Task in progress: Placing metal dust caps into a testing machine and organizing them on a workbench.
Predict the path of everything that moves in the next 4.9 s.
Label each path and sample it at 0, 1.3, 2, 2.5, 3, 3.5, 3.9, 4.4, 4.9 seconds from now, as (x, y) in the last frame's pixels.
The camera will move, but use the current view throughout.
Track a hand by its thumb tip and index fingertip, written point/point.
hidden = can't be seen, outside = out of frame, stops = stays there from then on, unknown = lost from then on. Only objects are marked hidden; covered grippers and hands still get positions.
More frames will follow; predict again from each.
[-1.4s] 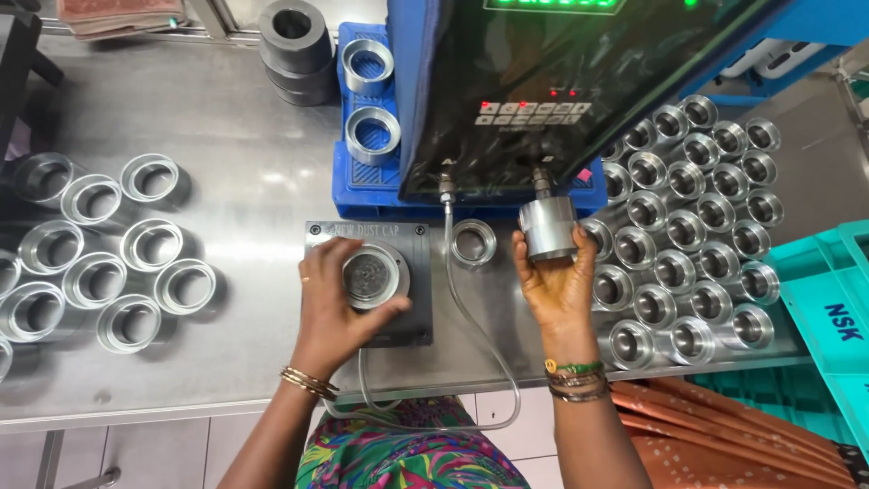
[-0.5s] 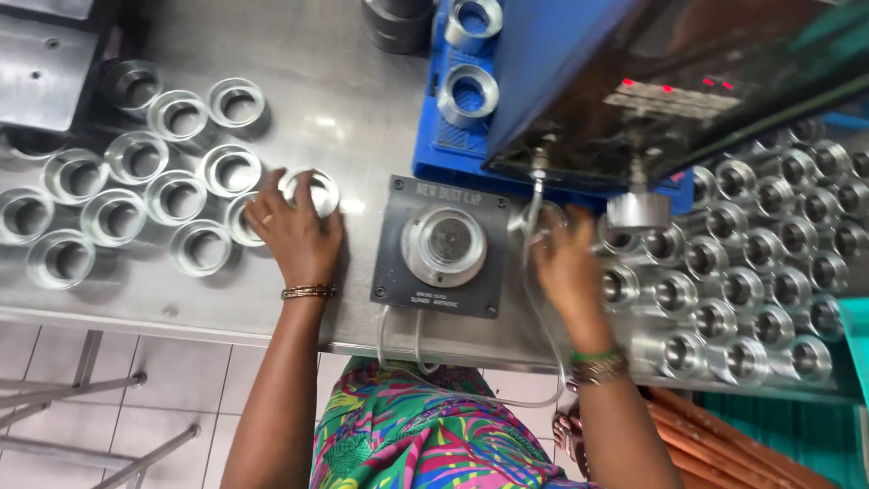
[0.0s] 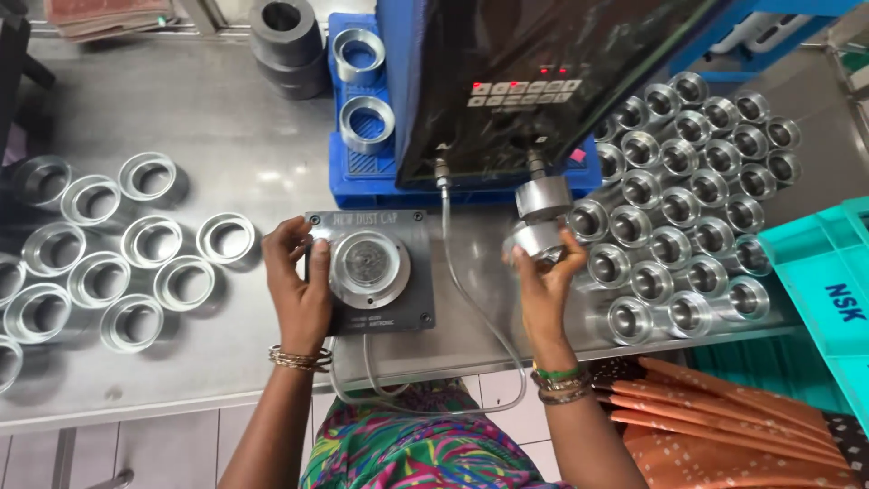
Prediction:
shiny metal dust cap: (367, 262) (366, 251) (239, 284) (223, 275) stops
shiny metal dust cap: (536, 240) (487, 247) (361, 265) stops
shiny metal dust cap: (607, 265) (607, 265) (552, 266) (548, 263) (546, 217) (543, 216) (545, 200) (545, 198) (538, 221)
left hand: (325, 242)/(301, 219) (401, 274)/(356, 212) (281, 290)/(245, 262) (353, 249)/(336, 228) (343, 252)/(329, 234) (346, 253)/(334, 236) (528, 214)/(514, 184) (531, 181)/(521, 158) outside/(429, 473)
right hand: (512, 254)/(544, 229) (491, 252)/(507, 214) (527, 278)/(545, 266) (528, 279)/(552, 249) (541, 224)/(572, 207) (547, 217)/(572, 199) (607, 169)/(563, 159) (538, 204)/(571, 173) (567, 212)/(525, 204)

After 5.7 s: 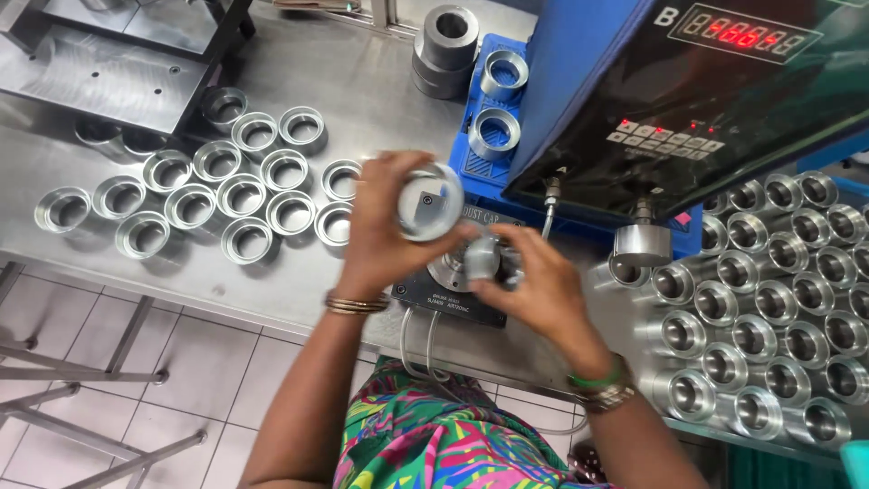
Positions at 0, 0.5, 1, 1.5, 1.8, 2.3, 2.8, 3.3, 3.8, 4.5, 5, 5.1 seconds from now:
shiny metal dust cap: (428, 201) (306, 251) (299, 240) stops
shiny metal dust cap: (485, 259) (470, 239) (470, 239) (470, 239) (470, 239) (464, 203) (364, 267) (339, 248) stops
shiny metal dust cap: (626, 269) (626, 269) (599, 296) (630, 250) (634, 250) (552, 264) (470, 237) (473, 228) (484, 226) (429, 167) (384, 132) (384, 132)
shiny metal dust cap: (680, 333) (680, 333) (680, 333) (680, 333) (680, 333) (680, 333) (680, 333) (675, 306) (532, 275) (578, 273) (632, 254) (637, 249)
left hand: (471, 238)/(437, 170) (348, 270)/(327, 238) (460, 222)/(446, 196) (451, 219)/(440, 199) (455, 223)/(442, 201) (495, 235)/(464, 178) (353, 268)/(354, 240) (484, 257)/(478, 198) (453, 239)/(493, 217) (484, 180)/(527, 202) (420, 190)/(464, 197) (352, 189)/(384, 174)
right hand: (476, 282)/(503, 226) (565, 276)/(580, 270) (576, 302)/(606, 283) (654, 245)/(655, 240) (647, 243)/(650, 232) (538, 277)/(572, 234) (500, 271)/(526, 232) (595, 304)/(624, 296) (752, 350)/(697, 307) (550, 286)/(588, 252) (615, 254)/(653, 251) (619, 252)/(658, 248)

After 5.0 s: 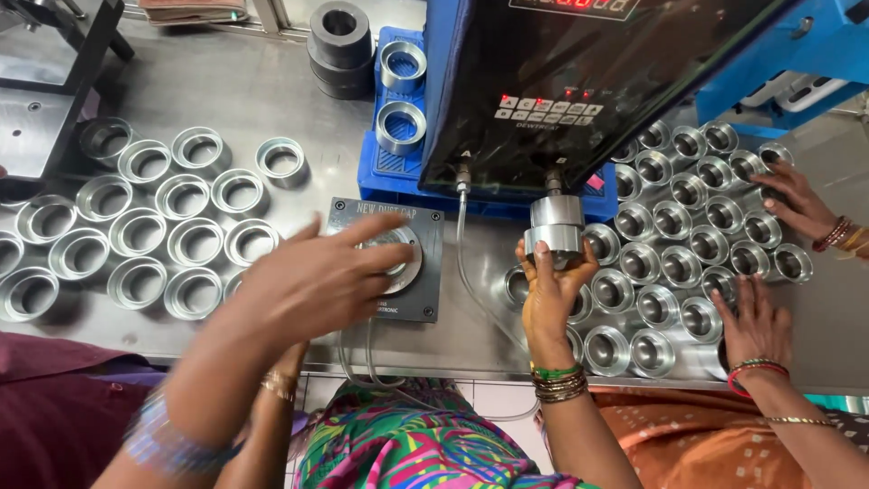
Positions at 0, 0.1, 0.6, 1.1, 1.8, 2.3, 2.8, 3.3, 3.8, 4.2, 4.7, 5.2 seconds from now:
shiny metal dust cap: (553, 244) (556, 239) (568, 229) (554, 228) (543, 285) (571, 288) (571, 298) (565, 277) (579, 276) (591, 275) (590, 280) (601, 279)
left hand: (310, 219)/(362, 218) (236, 229)/(266, 208) (309, 244)/(353, 270) (422, 317)/(410, 274) (403, 261)/(429, 253) (403, 292)/(416, 278) (380, 268)/(401, 256) (395, 272)/(403, 268) (344, 193)/(398, 183) (348, 234)/(387, 234) (343, 237)/(388, 231) (321, 246)/(379, 233)
right hand: (539, 246)/(577, 235) (542, 243)/(581, 233) (589, 226)/(571, 215) (554, 236)/(577, 214) (573, 266)/(532, 258) (608, 270)/(559, 266) (607, 278)/(561, 271) (588, 268)/(573, 224) (605, 261)/(580, 235) (624, 259)/(595, 238) (619, 265)/(591, 243) (629, 263)/(600, 241)

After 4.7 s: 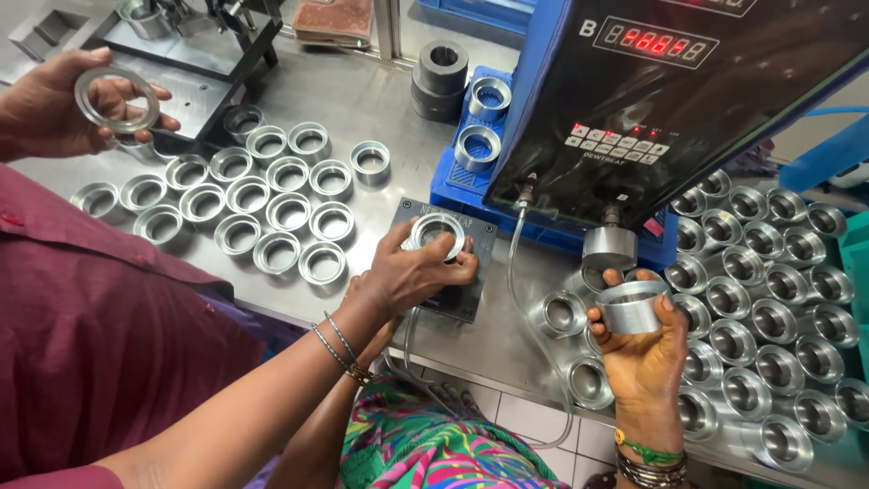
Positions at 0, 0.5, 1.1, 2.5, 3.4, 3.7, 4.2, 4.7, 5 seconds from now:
left hand: (409, 237)/(448, 240) (393, 238)/(442, 237) (399, 224)/(451, 246) (448, 250)/(474, 249) (431, 256)/(476, 191) (433, 276)/(485, 208) (389, 296)/(370, 273) stops

